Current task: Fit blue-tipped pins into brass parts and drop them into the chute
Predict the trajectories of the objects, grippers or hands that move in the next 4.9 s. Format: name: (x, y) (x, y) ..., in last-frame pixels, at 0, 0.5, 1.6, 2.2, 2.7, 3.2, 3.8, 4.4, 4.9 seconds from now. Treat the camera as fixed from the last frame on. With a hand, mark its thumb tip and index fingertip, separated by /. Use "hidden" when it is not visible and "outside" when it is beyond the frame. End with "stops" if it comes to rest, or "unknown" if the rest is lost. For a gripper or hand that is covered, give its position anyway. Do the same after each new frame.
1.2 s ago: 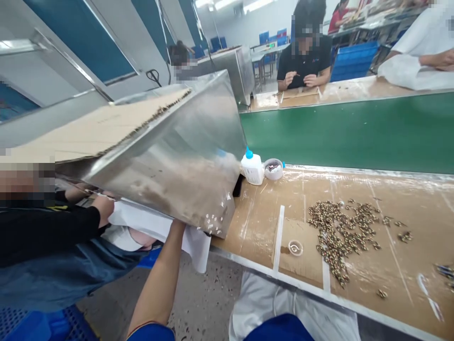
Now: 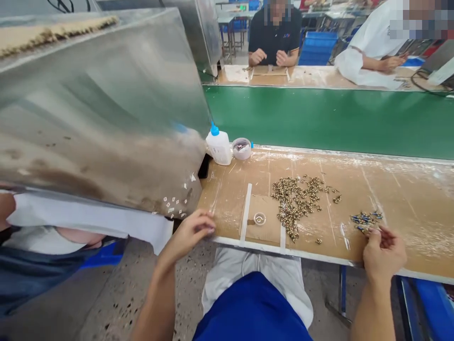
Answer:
thin wooden toothpick: hidden hidden (335, 225) (270, 219) (264, 219) (261, 219) (259, 219) (261, 218) (267, 218)
left hand: (212, 226)/(213, 230) (221, 175)/(222, 173) (247, 213)/(250, 218) (252, 230)/(253, 231) (251, 230)/(255, 227) (255, 233)/(256, 231) (259, 232)/(259, 234) (254, 229)/(262, 228) (257, 228)/(262, 229)
right hand: (369, 227)/(376, 230) (369, 230)/(371, 230) (344, 219)/(345, 221) (272, 221)/(271, 216) (266, 218)/(265, 217) (264, 218)/(260, 218) (263, 216)/(258, 220) (264, 212)/(260, 218) (272, 215)/(269, 220)

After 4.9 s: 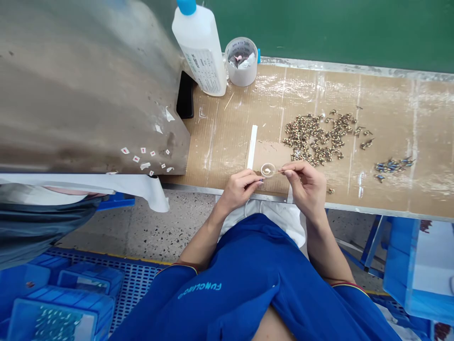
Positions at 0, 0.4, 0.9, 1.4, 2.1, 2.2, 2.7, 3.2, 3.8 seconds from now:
thin wooden toothpick: (277, 171) (267, 178) (267, 178) (266, 178) (269, 170) (269, 171) (265, 178) (264, 178) (269, 171)
right hand: (285, 168)/(279, 173) (275, 173)/(270, 177) (272, 175)/(267, 180) (271, 176)/(266, 181) (274, 167)/(268, 172) (274, 167)/(269, 172) (273, 175)/(268, 178) (269, 176)/(264, 181) (275, 171)/(270, 171)

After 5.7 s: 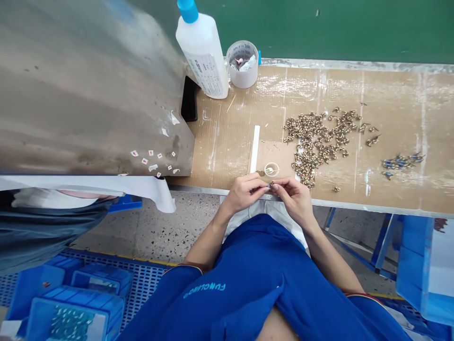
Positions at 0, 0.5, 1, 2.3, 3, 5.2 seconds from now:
right hand: (271, 186)/(269, 186) (268, 187)/(271, 191) (267, 188)/(271, 193) (271, 187)/(270, 189) (271, 188)/(275, 195) (394, 167)/(398, 169)

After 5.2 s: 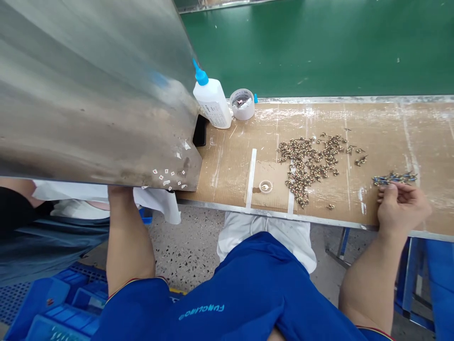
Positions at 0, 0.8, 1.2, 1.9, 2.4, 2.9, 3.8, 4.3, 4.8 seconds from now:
right hand: (385, 185)/(390, 187) (387, 188)/(392, 188) (387, 186)/(393, 188) (292, 194)/(293, 190) (268, 187)/(265, 188) (267, 184)/(263, 189) (276, 189)/(272, 193) (272, 191)/(269, 195) (271, 192)/(266, 196)

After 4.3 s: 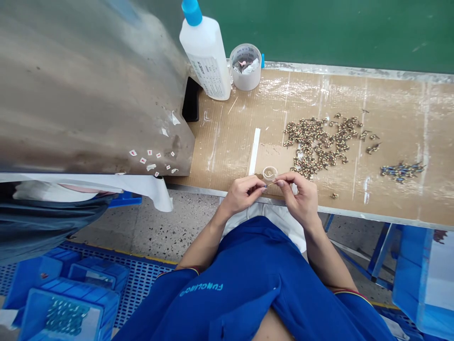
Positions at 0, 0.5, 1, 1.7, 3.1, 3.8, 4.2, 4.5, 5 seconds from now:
thin wooden toothpick: (271, 183) (270, 183) (273, 173) hidden hidden hidden hidden hidden hidden
right hand: (278, 180)/(274, 183) (277, 181)/(271, 185) (279, 172)/(273, 174) (312, 151)/(310, 153) (270, 189)/(270, 189) (265, 192)/(269, 196) (265, 193)/(269, 199) (264, 192)/(270, 197) (267, 191)/(271, 194)

